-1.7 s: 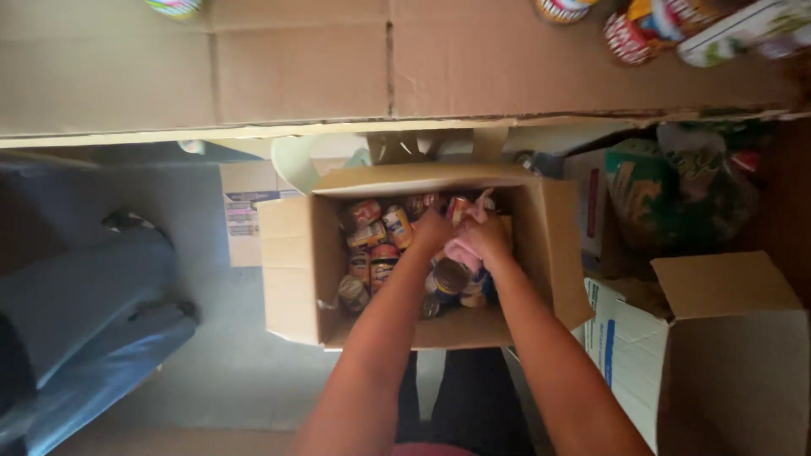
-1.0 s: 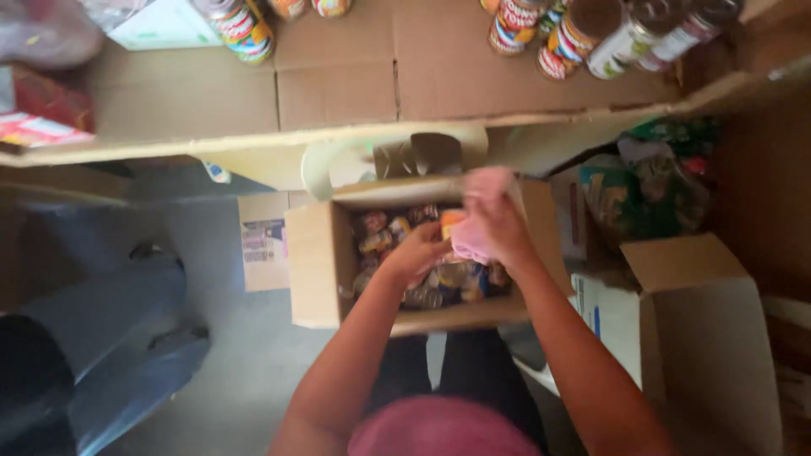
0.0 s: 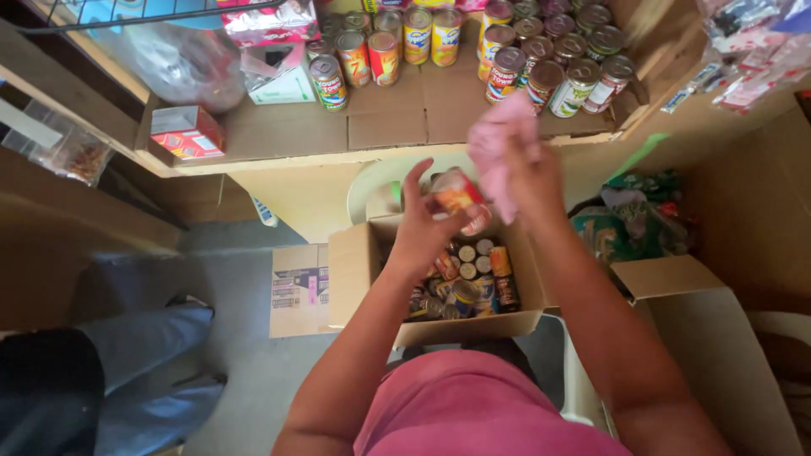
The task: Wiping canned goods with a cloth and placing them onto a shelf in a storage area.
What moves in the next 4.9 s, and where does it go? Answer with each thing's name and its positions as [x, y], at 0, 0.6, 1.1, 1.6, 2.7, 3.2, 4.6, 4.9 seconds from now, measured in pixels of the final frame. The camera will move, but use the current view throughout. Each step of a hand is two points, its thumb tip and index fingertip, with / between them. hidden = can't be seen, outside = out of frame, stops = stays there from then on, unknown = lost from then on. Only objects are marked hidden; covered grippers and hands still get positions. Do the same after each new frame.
pink cloth: [501, 149] [464, 148] [443, 127] [430, 95] [469, 278] [459, 267] [482, 177] [495, 137]
small red-orange can: [459, 200] [446, 181] [420, 78] [415, 47] hidden hidden [425, 44] [425, 44]
small red-orange can: hidden hidden hidden hidden [444, 271] [436, 238] [470, 196] [471, 103]
left hand: [468, 209]/[440, 172] [468, 178]/[446, 136] [431, 78]/[408, 39] [408, 63]/[363, 32] [444, 282]/[436, 277] [444, 250]/[428, 252] [485, 218]/[471, 177] [471, 146]/[455, 120]
right hand: [508, 140]/[507, 161] [471, 143]/[471, 138] [430, 96]/[427, 77] [415, 51]/[416, 51] [466, 262]/[467, 263] [456, 243]/[452, 250] [470, 182]/[474, 160] [487, 139]/[487, 123]

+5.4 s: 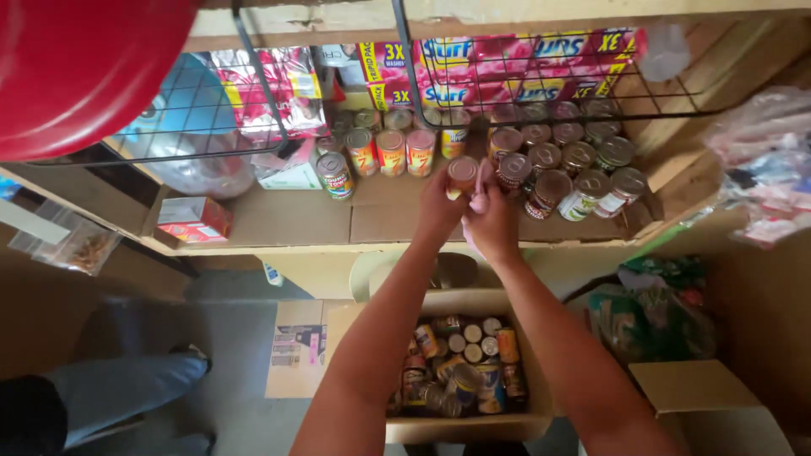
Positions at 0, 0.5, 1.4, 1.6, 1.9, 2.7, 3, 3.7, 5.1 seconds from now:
pink cloth: [479, 200] [466, 191] [502, 327] [496, 373] [467, 378] [483, 306] [437, 355] [481, 266] [392, 286]
small red-orange can: [461, 176] [453, 154] hidden hidden hidden [442, 149] stops
large blue and yellow milk can: hidden hidden [466, 376] [466, 376] [465, 367] [458, 332] [457, 335] [455, 347] [326, 306]
left hand: [469, 193]/[458, 163] [450, 176]/[415, 142] [462, 319]/[464, 309] [456, 377]/[447, 368] [456, 379]/[450, 367] [454, 316]/[441, 294] [437, 314]/[465, 308] [449, 309]/[451, 278] [379, 291]/[328, 249]
right hand: [463, 209]/[477, 192] [453, 173]/[458, 174] [491, 321]/[490, 314] [479, 362]/[478, 357] [463, 384]/[463, 379] [473, 314]/[472, 300] [439, 378]/[439, 355] [485, 286]/[471, 272] [388, 274]/[392, 269]

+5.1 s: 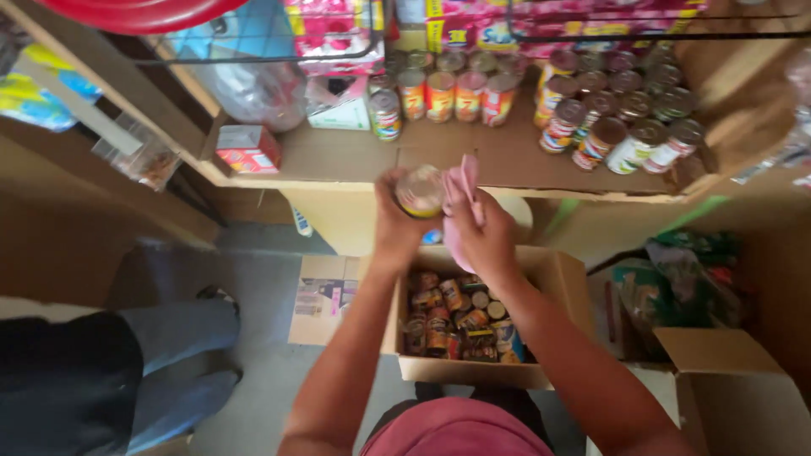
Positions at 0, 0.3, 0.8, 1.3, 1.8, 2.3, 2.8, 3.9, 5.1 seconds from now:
pink cloth: [461, 209] [398, 184] [381, 151] [413, 171] [555, 314] [534, 352] [529, 344] [550, 294] [542, 295]
large blue and yellow milk can: [422, 199] [349, 142] [326, 111] [343, 105] [377, 125] stops
large blue and yellow milk can: [508, 342] [508, 342] [508, 342] [508, 342] [508, 342] [508, 342] hidden [528, 290] [514, 249]
left hand: [443, 217]/[400, 171] [382, 170]/[346, 121] [365, 149]/[314, 124] [367, 140]/[315, 125] [491, 303]/[482, 292] [512, 372]/[507, 360] [556, 373]/[546, 362] [549, 308]/[519, 270] [519, 247]/[458, 203]
right hand: [461, 194]/[461, 193] [392, 148]/[399, 168] [381, 128]/[380, 117] [427, 157]/[420, 162] [545, 294]/[547, 302] [525, 330]/[525, 330] [525, 348]/[529, 340] [528, 275]/[524, 259] [563, 243]/[535, 222]

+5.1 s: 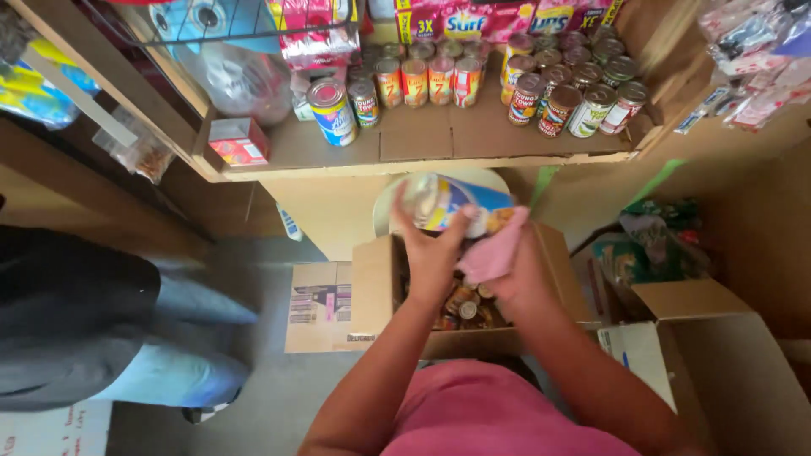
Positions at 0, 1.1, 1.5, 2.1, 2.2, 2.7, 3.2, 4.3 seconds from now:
pink cloth: [494, 251] [505, 217] [459, 187] [406, 160] [406, 158] [404, 157] [404, 140] [375, 168]
large blue and yellow milk can: [332, 111] [332, 111] [332, 111] [332, 111] [332, 111] [332, 111] [332, 111] [300, 102]
large blue and yellow milk can: [459, 206] [445, 183] [416, 138] [385, 101] [385, 102] [383, 99] [383, 95] [344, 95]
left hand: [467, 209]/[416, 180] [450, 197]/[429, 136] [422, 156]/[391, 101] [355, 68]/[364, 53] [359, 78]/[362, 74] [367, 89]/[369, 67] [369, 94]/[389, 79] [309, 123]/[295, 96]
right hand: [504, 203]/[483, 191] [492, 180]/[483, 181] [437, 166]/[444, 128] [390, 134]/[408, 120] [390, 137]/[407, 119] [392, 143]/[408, 120] [391, 142]/[407, 117] [351, 136]/[363, 128]

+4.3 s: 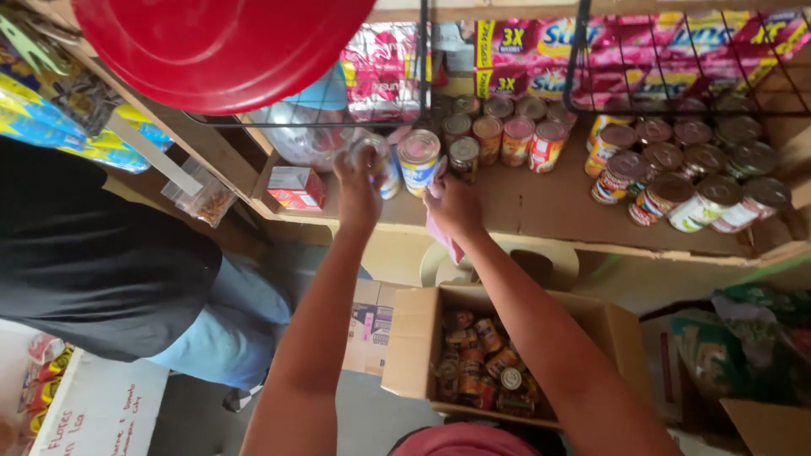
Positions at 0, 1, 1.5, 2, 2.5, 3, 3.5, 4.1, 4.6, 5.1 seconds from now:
pink cloth: [441, 228] [578, 384] [564, 408] [560, 350] [562, 347] [576, 390] [600, 335] [614, 309] [599, 317] [646, 264]
large blue and yellow milk can: [375, 166] [394, 153] stops
large blue and yellow milk can: [421, 162] hidden hidden hidden [439, 153] stops
small dark-label can: hidden [539, 374] [540, 364] [542, 350] [544, 331] hidden hidden [592, 394] [593, 376] [624, 228]
left hand: [382, 176]/[371, 151] [513, 358]/[508, 347] [540, 381]/[525, 369] [548, 356]/[547, 332] [549, 323]/[541, 308] [549, 327]/[571, 325] [584, 324]/[598, 321] [574, 323]/[597, 331] [579, 338]/[580, 321] [609, 229]/[596, 190]
right hand: [422, 194]/[435, 186] [564, 361]/[560, 355] [550, 396]/[538, 379] [550, 342]/[548, 317] [557, 328]/[560, 324] [575, 374]/[589, 366] [597, 328]/[606, 325] [616, 295]/[616, 291] [604, 310]/[605, 301] [648, 245]/[659, 230]

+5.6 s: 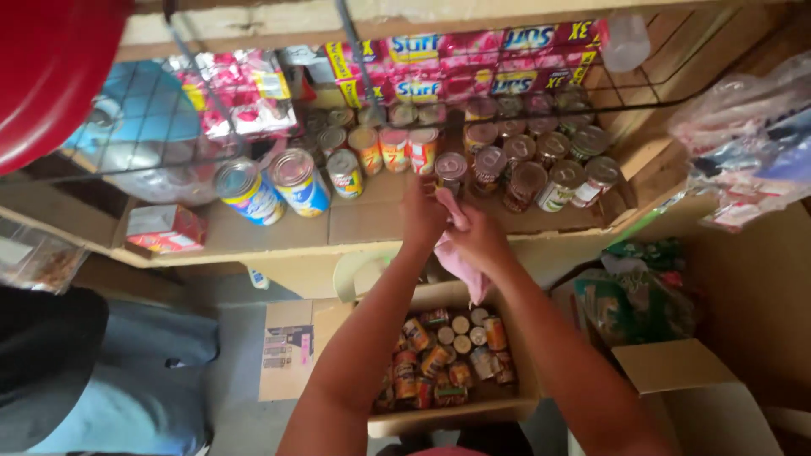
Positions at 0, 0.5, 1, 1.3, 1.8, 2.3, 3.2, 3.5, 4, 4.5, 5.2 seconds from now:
pink cloth: [459, 256] [462, 239] [465, 248] [479, 251] [470, 253] [466, 248] [476, 398] [449, 391] [481, 368] [498, 397] [533, 389]
small dark-label can: [450, 172] [458, 142] [457, 139] [457, 139] [457, 139] [457, 139] hidden hidden hidden hidden hidden
small red-label sardine can: [487, 170] [487, 170] [487, 170] [487, 170] [458, 166] [451, 162] hidden hidden hidden [455, 194] [455, 194]
small orange-yellow can: [435, 361] [435, 361] [435, 361] [435, 361] [435, 361] [435, 361] [435, 361] [438, 364] [446, 370] [478, 361] [507, 419]
left hand: [444, 198]/[432, 179] [447, 169]/[443, 163] [451, 182]/[450, 160] [467, 177]/[465, 153] [457, 185]/[452, 165] [448, 179]/[436, 171] [422, 397]/[419, 391] [432, 382]/[425, 381] [448, 393]/[427, 371] [480, 361]/[469, 336] [529, 418]/[503, 392]
right hand: [446, 228]/[446, 199] [439, 202]/[443, 168] [454, 222]/[462, 213] [471, 222]/[482, 211] [452, 224]/[459, 199] [449, 218]/[449, 195] [462, 371]/[461, 372] [437, 368]/[448, 373] [470, 345]/[469, 348] [490, 346]/[478, 338] [534, 378]/[547, 371]

